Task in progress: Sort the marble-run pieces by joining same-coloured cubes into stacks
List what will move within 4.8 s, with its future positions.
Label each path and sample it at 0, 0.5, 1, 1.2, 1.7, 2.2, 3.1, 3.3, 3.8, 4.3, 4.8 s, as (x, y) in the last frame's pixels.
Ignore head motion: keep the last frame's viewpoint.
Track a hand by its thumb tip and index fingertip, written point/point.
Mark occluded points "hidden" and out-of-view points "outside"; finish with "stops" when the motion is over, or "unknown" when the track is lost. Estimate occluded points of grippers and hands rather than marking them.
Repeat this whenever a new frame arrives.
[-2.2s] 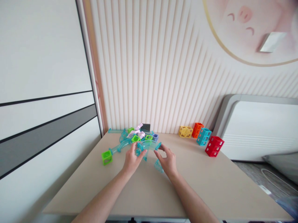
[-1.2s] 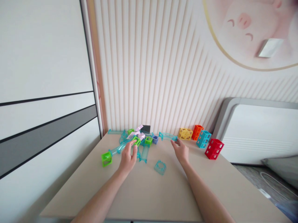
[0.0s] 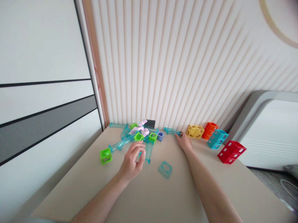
curved clear teal tube: (142, 156) (142, 156) (142, 156) (142, 156) (142, 156) (142, 156) (140, 151) (139, 150) (135, 148) (130, 147) (133, 148)
left hand: (143, 152)/(146, 153) (144, 152)/(146, 154) (145, 154)/(147, 154) (145, 154)/(147, 153) (144, 152)/(147, 153) (135, 145)/(136, 140) (140, 151)/(143, 146) (139, 151)/(140, 141) (133, 148)/(136, 141) (131, 146)/(136, 141) (133, 145)/(136, 142)
right hand: (176, 134)/(180, 132) (175, 135)/(179, 134) (176, 135)/(180, 135) (176, 134)/(180, 134) (178, 139)/(181, 135) (174, 151)/(172, 148) (170, 153)/(167, 153) (170, 153)/(167, 152) (170, 152)/(167, 153) (170, 153)/(167, 153) (171, 150)/(167, 147)

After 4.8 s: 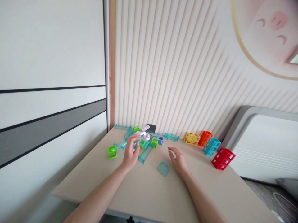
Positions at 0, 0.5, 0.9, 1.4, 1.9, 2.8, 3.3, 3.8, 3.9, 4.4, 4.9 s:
curved clear teal tube: (138, 144) (153, 152) (154, 152) (155, 149) (173, 137) (172, 133) stops
left hand: (138, 143)/(140, 140) (150, 152)/(153, 148) (152, 154)/(152, 145) (150, 154)/(150, 145) (149, 153)/(151, 152) (151, 155)/(153, 159) stops
right hand: (169, 151)/(166, 149) (158, 167)/(158, 151) (160, 160)/(158, 150) (162, 156)/(163, 146) (176, 140)/(179, 135) (176, 135)/(178, 133) (176, 135)/(177, 133) (175, 136)/(178, 133) (175, 136)/(179, 133) (175, 137)/(179, 134) (174, 139)/(178, 135)

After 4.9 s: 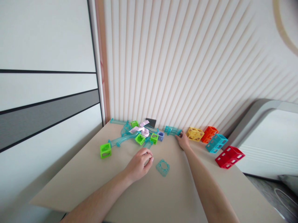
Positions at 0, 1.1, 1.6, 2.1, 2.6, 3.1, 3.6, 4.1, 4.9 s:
green cube: (140, 139) (140, 139) (140, 139) (140, 139) (142, 142) (139, 142) (137, 141) (138, 141) (146, 151)
left hand: (152, 158)/(153, 162) (143, 151)/(145, 152) (142, 152)/(146, 146) (142, 152)/(145, 146) (140, 149)/(145, 146) (135, 145)/(139, 146) (133, 144)/(138, 145) (131, 143)/(135, 140) (140, 150)/(146, 146)
right hand: (176, 135)/(179, 130) (162, 163)/(159, 157) (159, 145)/(154, 143) (157, 146)/(154, 139) (158, 145)/(155, 140) (159, 145)/(155, 141) (144, 160)/(141, 149) (145, 159)/(142, 149) (146, 161)/(147, 153)

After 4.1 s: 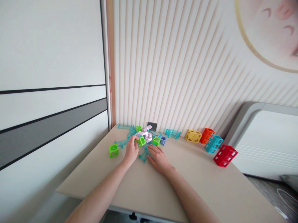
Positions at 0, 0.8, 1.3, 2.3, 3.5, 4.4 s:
green cube: (114, 151) (114, 151) (114, 151) (110, 153) (151, 151) (154, 157)
green cube: (141, 141) (149, 149) (153, 147) (153, 148) (162, 141) (157, 141)
left hand: (135, 142)/(139, 140) (143, 148)/(149, 144) (124, 148)/(126, 143) (113, 155)/(111, 154) (150, 147)/(150, 142) (153, 153)/(151, 140)
right hand: (148, 156)/(145, 148) (149, 157)/(149, 150) (156, 151)/(155, 149) (156, 151)/(154, 149) (163, 145)/(159, 142) (157, 147)/(155, 143)

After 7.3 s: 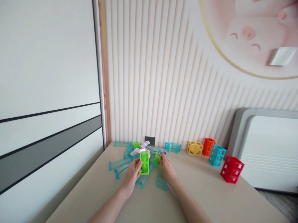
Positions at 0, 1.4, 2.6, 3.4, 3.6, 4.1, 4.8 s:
green cube: (144, 168) (143, 169) (146, 173) hidden hidden hidden (144, 159)
green cube: (144, 157) (143, 156) (147, 161) (143, 168) (145, 173) (144, 175) (145, 172)
green cube: (158, 159) (156, 163) (158, 162) (154, 168) (156, 171) stops
left hand: (143, 161)/(143, 160) (140, 161)/(141, 159) (144, 166)/(144, 162) (150, 177)/(145, 163) (150, 181)/(147, 166) (149, 180)/(146, 164) (144, 171)/(140, 154)
right hand: (160, 160)/(158, 156) (157, 168)/(158, 165) (160, 165)/(161, 164) (152, 176)/(155, 161) (153, 179)/(154, 163) (151, 180)/(154, 159) (149, 182)/(154, 164)

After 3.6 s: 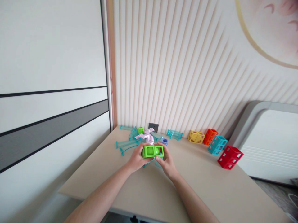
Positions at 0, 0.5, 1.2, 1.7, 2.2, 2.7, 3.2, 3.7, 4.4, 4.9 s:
green cube: hidden hidden (149, 141) (150, 144) (151, 144) (164, 137) (161, 136) (159, 137) (158, 138) (163, 138)
green cube: (149, 152) (148, 154) (149, 152) (148, 155) (152, 152) (169, 141) (167, 141) (165, 142) (164, 143) (170, 140)
green cube: (159, 151) (158, 151) (159, 151) (159, 156) (162, 151) (175, 146) (174, 147) (172, 147) (171, 147) (176, 145)
green cube: (141, 131) (141, 131) (141, 131) (141, 131) (141, 131) (141, 131) (141, 131) (143, 128) (144, 122) (151, 141)
left hand: (153, 159)/(150, 146) (152, 158)/(150, 145) (148, 151)/(145, 136) (146, 150)/(145, 138) (149, 153)/(144, 136) (140, 132)/(141, 127) (142, 130)/(140, 128) (140, 127)/(142, 127) (142, 121)/(143, 121) (150, 137)/(150, 134)
right hand: (156, 157)/(158, 145) (154, 158)/(157, 142) (152, 159)/(157, 146) (151, 161)/(155, 150) (155, 155)/(161, 142) (171, 144)/(171, 141) (171, 144)/(171, 140) (169, 145)/(169, 140) (168, 145)/(168, 140) (174, 142)/(171, 142)

